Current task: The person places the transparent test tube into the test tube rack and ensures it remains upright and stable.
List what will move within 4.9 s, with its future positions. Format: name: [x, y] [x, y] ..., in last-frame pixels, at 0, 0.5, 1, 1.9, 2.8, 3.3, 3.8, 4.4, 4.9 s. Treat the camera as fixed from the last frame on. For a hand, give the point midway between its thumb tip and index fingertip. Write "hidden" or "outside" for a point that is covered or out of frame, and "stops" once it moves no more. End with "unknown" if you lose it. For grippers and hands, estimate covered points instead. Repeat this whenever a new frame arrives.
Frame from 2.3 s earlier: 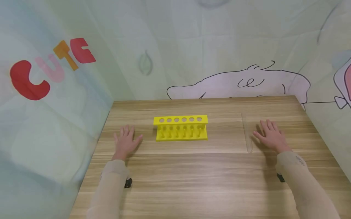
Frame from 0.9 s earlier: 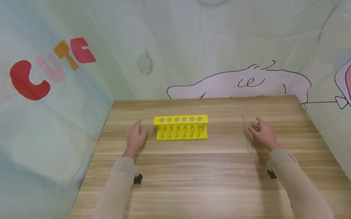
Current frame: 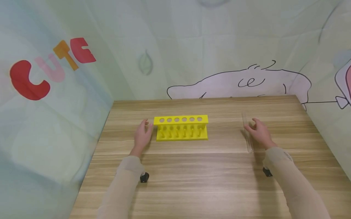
left hand: [144, 121] [145, 120] [147, 117] [150, 117] [152, 117] [151, 116] stops

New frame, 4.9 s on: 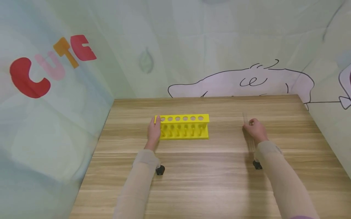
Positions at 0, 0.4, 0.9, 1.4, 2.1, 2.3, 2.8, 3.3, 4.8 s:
transparent test tube: [248, 131] [249, 132] [251, 131] [250, 128] [250, 127] [250, 125] [249, 123] [249, 120] [250, 116]
right hand: [239, 123] [240, 123] [241, 121] [241, 121] [241, 120] [240, 120] [240, 117] [239, 113] [240, 108]

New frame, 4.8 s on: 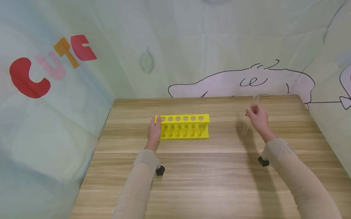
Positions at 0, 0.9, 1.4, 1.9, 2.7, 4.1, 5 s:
transparent test tube: [250, 116] [247, 114] [245, 112] [244, 112] [240, 110] [236, 106] [233, 103]
right hand: [240, 108] [237, 107] [236, 106] [234, 106] [229, 105] [225, 103] [221, 99]

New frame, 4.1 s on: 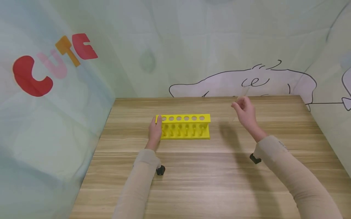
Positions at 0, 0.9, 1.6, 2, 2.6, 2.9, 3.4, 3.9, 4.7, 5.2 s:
transparent test tube: [237, 106] [234, 103] [231, 100] [229, 98] [227, 97] [225, 96] [221, 96] [216, 96] [210, 97] [208, 98]
right hand: [226, 103] [223, 99] [219, 98] [217, 97] [215, 95] [213, 94] [209, 93] [205, 94] [201, 95] [197, 97]

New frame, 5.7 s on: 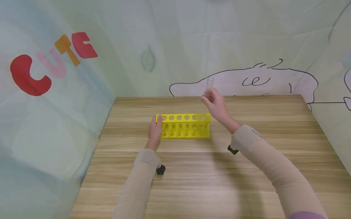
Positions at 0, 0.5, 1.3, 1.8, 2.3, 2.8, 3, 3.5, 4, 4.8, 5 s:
transparent test tube: [206, 99] [205, 100] [204, 102] [203, 104] [203, 106] [203, 107] [203, 108] [203, 109] [202, 110] stops
right hand: [196, 97] [195, 97] [194, 100] [193, 101] [193, 102] [193, 103] [193, 104] [194, 106] [193, 107] stops

